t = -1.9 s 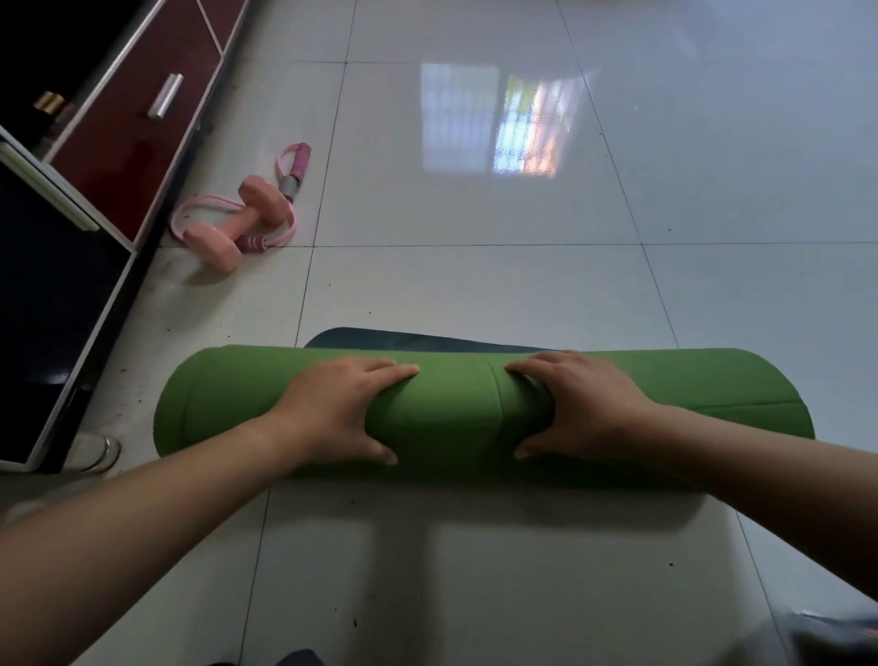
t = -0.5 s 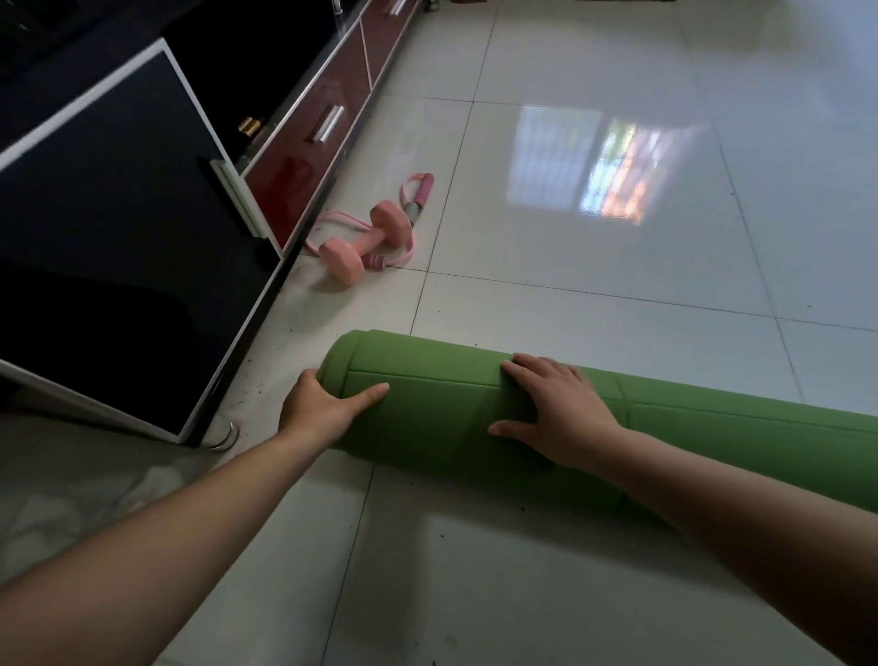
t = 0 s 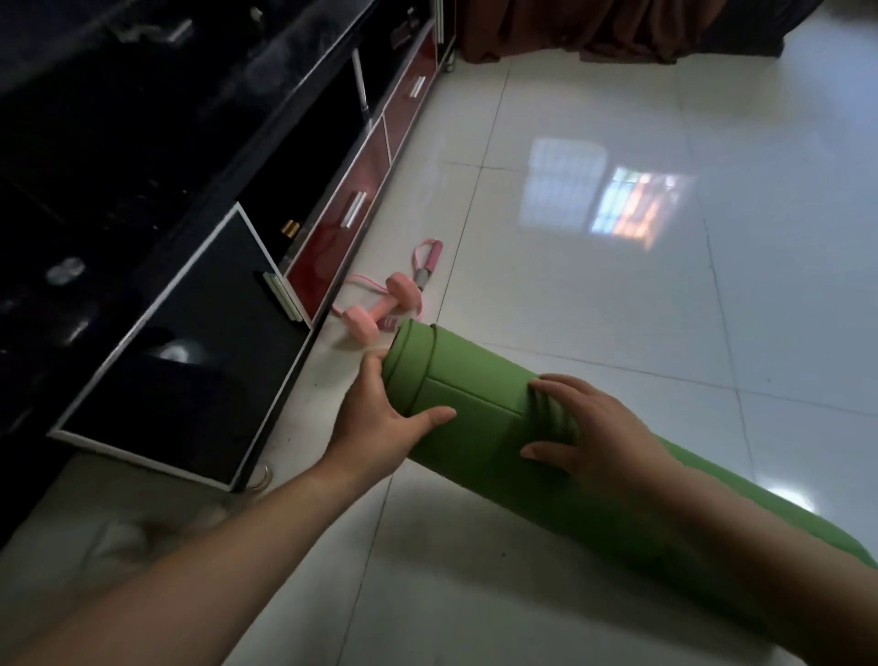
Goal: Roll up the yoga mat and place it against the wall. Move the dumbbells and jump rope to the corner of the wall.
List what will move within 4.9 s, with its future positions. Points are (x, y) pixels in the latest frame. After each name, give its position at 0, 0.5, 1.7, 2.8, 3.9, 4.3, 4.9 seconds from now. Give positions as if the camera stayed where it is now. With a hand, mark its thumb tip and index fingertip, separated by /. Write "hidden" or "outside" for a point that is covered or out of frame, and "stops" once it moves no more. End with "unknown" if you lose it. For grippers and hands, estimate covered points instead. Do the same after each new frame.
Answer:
green yoga mat: (590, 488) (640, 374) hidden hidden outside stops
left hand: (452, 409)/(406, 352) (683, 604)/(580, 290) unknown

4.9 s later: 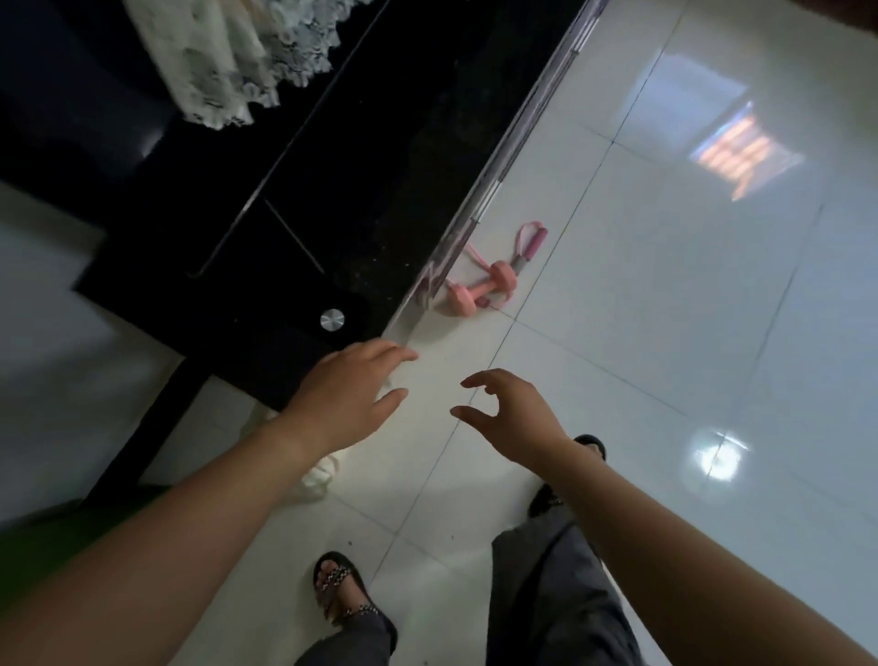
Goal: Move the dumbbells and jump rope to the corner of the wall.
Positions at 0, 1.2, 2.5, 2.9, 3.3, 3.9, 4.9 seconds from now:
pink dumbbell: (481, 290) (484, 289) (456, 362) (399, 442) (346, 509) (281, 549) (211, 526)
left hand: (409, 382)/(420, 343) (474, 302)/(465, 284) (445, 379)/(442, 361) (396, 462)/(384, 445) (344, 528)/(331, 515) (281, 564)/(248, 569) (201, 546)/(180, 544)
right hand: (451, 406)/(461, 380) (491, 289)/(486, 265) (475, 361)/(460, 336) (419, 438)/(398, 414) (366, 499)/(341, 484) (301, 539)/(275, 520) (236, 504)/(204, 494)

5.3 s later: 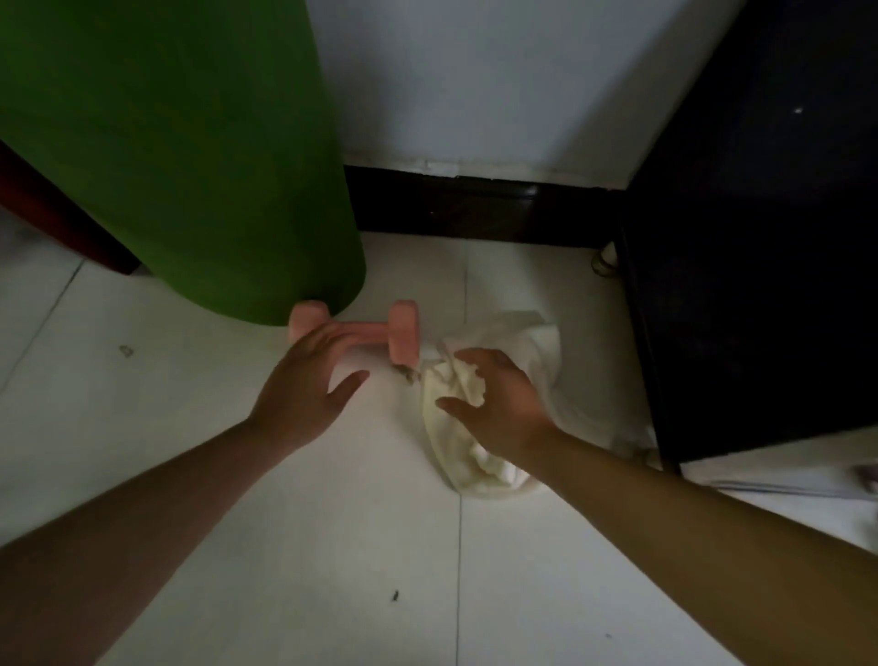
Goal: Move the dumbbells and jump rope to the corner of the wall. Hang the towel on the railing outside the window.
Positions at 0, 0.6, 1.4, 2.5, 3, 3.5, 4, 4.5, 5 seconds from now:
pink jump rope: outside outside outside (673, 539) (525, 280) (456, 270) stops
cream white towel: (494, 405) (494, 405) (494, 405) (494, 405) (494, 405) (494, 405) (494, 405) (485, 437) (582, 437)
left hand: (366, 371)/(367, 335) outside outside (828, 641)/(783, 507) (479, 269)/(461, 247) (441, 322)/(436, 287) (468, 363)/(455, 331) (462, 386)/(454, 358) (585, 298)/(539, 266)
right hand: (435, 396)/(451, 347) outside outside (812, 648)/(805, 625) (534, 233)/(539, 239) (503, 360)/(518, 320) (491, 395)/(521, 346) (489, 447)/(497, 423) (669, 495)/(643, 470)

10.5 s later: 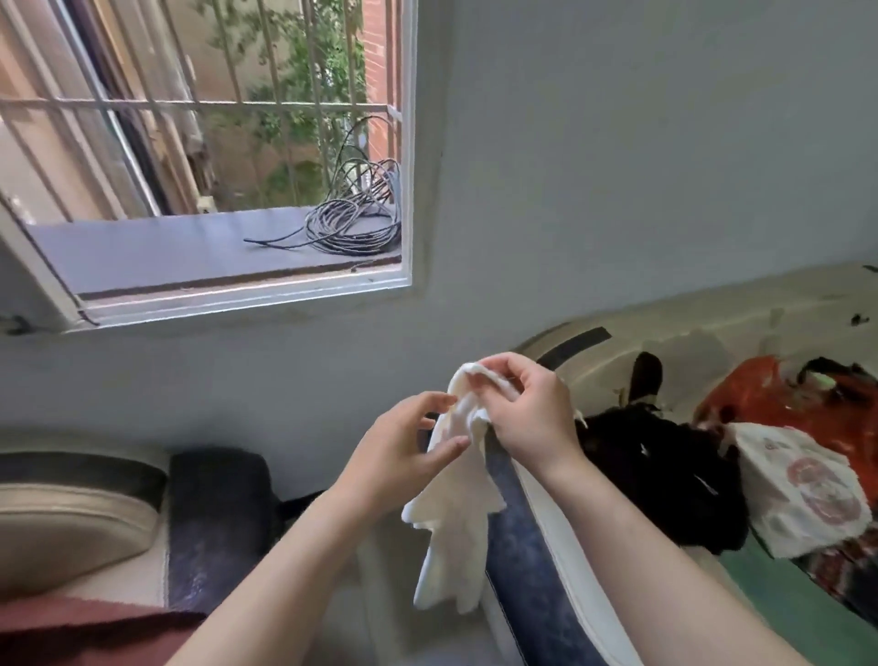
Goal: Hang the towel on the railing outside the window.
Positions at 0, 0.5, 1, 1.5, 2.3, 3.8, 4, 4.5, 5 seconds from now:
cream white towel: (457, 494) (374, 284) (304, 207) (246, 96) outside outside outside outside outside
left hand: (470, 439)/(464, 405) (360, 244)/(354, 250) (272, 128)/(268, 132) outside outside outside outside outside outside
right hand: (471, 370)/(475, 377) (386, 194)/(389, 200) (328, 129)/(330, 137) outside outside outside outside outside outside

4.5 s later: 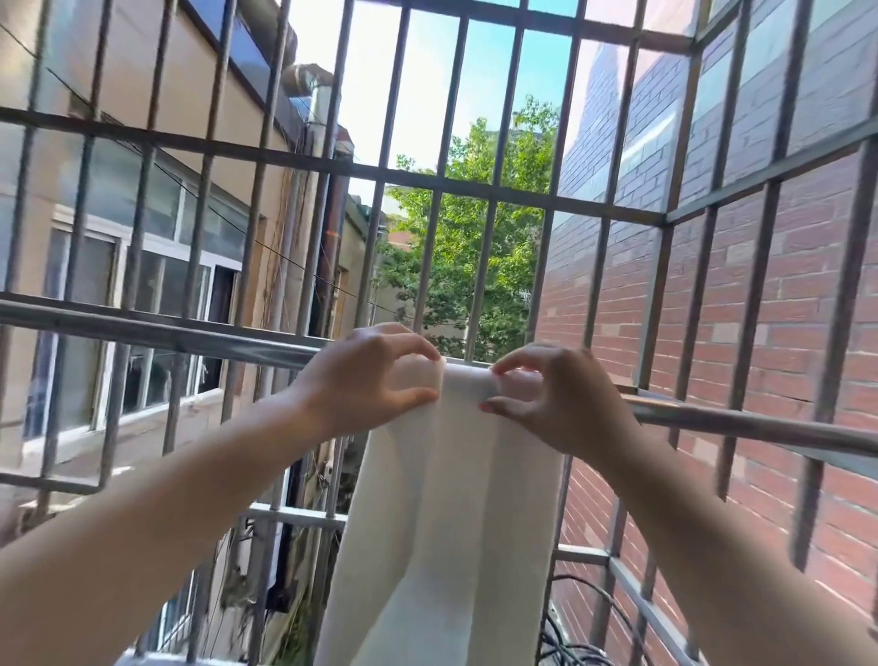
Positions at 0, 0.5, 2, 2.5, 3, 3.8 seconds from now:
cream white towel: (446, 515) (449, 499) (455, 493) (456, 479) (451, 516) (443, 501)
left hand: (439, 395)/(442, 359) (422, 380)/(444, 357) (476, 341)/(474, 335) (470, 343)/(466, 342) (434, 394)/(425, 358) (417, 334)/(418, 328)
right hand: (478, 407)/(489, 370) (522, 373)/(521, 368) (527, 331)/(527, 329) (501, 370)/(518, 375) (499, 390)/(508, 372) (524, 354)/(533, 348)

